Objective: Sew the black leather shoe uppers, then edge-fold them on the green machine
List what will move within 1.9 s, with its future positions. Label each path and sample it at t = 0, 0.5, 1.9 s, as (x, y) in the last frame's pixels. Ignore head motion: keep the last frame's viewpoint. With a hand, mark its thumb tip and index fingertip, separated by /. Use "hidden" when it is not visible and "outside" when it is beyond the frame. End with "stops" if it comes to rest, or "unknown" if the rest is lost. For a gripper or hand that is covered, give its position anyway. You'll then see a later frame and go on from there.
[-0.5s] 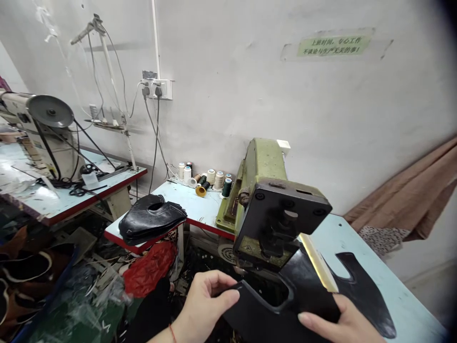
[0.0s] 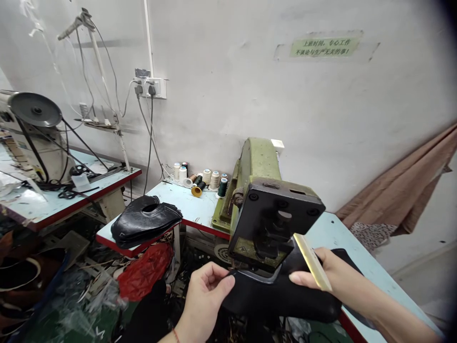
black leather shoe upper: (286, 295) (248, 285) (210, 279)
left hand: (237, 277)/(229, 282) (212, 254)/(208, 257) (219, 259)/(212, 258)
right hand: (290, 273)/(321, 278) (268, 269)/(264, 238) (262, 259)/(269, 233)

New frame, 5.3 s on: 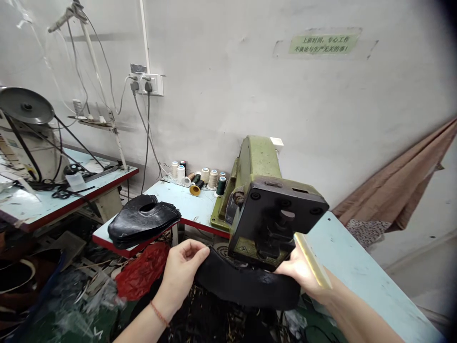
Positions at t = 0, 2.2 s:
black leather shoe upper: (246, 285) (215, 275)
left hand: (212, 247)/(208, 254) (219, 258)/(212, 252)
right hand: (272, 266)/(277, 258) (271, 256)/(272, 258)

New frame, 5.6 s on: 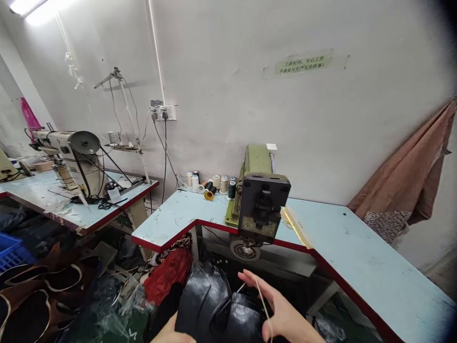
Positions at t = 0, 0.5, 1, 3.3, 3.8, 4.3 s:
small bundle of black leather uppers: (218, 307) (287, 249) (323, 218) (331, 223) stops
large stack of black leather uppers: hidden hidden hidden outside (373, 294) (422, 301)
pale rubber band: (263, 303) (301, 249) (324, 216) (336, 228) stops

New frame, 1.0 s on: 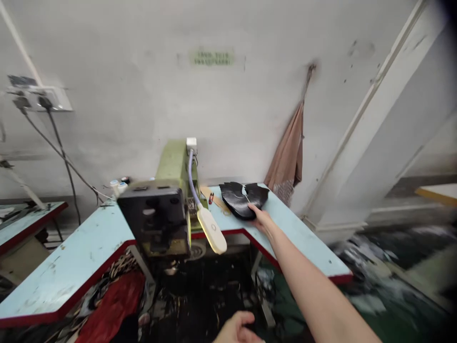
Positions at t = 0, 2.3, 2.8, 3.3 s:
large stack of black leather uppers: hidden (352, 333) (273, 253) (296, 246)
pale rubber band: (246, 195) (254, 202) stops
left hand: (263, 338)/(256, 316) outside/(304, 333) unknown
right hand: (248, 198)/(246, 200) (362, 269)/(361, 277) (295, 212)/(290, 214) (297, 234)/(307, 236)

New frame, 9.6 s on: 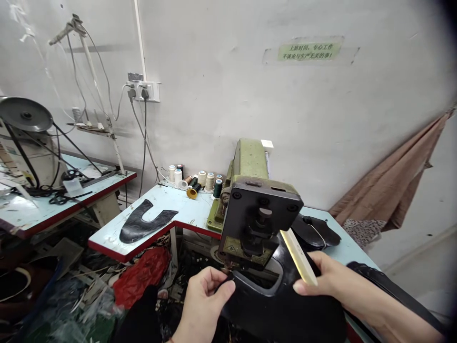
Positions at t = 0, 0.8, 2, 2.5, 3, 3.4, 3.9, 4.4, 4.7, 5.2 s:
black leather shoe upper: (286, 307) (232, 287) (202, 269) (176, 271) (141, 227) stops
black leather shoe upper: hidden hidden hidden hidden hidden (383, 314) (239, 314) (275, 319) (276, 297) (262, 290)
left hand: (239, 282)/(229, 288) (204, 243)/(198, 245) (211, 259)/(206, 255) (187, 250)/(186, 243) (147, 217)/(135, 202) (212, 309)/(219, 284) (242, 288)/(236, 287) (233, 292)/(227, 289) (232, 277)/(224, 283) (224, 269)/(218, 278)
right hand: (296, 285)/(296, 275) (253, 266)/(251, 245) (255, 259)/(257, 241) (235, 277)/(239, 284) (349, 311)/(362, 298) (370, 300)/(367, 297) (247, 339)/(246, 307) (298, 313)/(293, 296) (291, 279)/(294, 265) (280, 267)/(297, 265)

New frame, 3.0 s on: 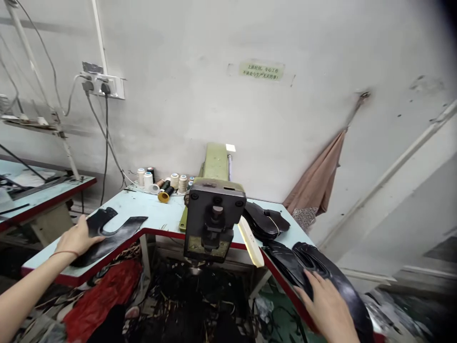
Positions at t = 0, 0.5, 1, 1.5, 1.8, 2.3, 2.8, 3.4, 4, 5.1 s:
black leather shoe upper: hidden (312, 277) (209, 308) (237, 303) (238, 283) (226, 280) (201, 283) (193, 286) (167, 276) (97, 242)
left hand: (108, 228)/(92, 212) (183, 311)/(191, 284) (209, 283)/(206, 283) (199, 288)/(194, 287) (199, 274)/(192, 281) (191, 268)/(186, 279) (163, 243)/(160, 243) (194, 271)/(194, 265) (167, 257)/(166, 247) (165, 274)/(165, 258)
right hand: (293, 281)/(301, 269) (305, 269)/(305, 267) (215, 330)/(214, 299) (253, 292)/(251, 279) (248, 265)/(251, 252) (239, 256)/(252, 252) (215, 258)/(215, 243) (210, 264)/(213, 246) (216, 267)/(216, 268) (314, 279)/(308, 271)

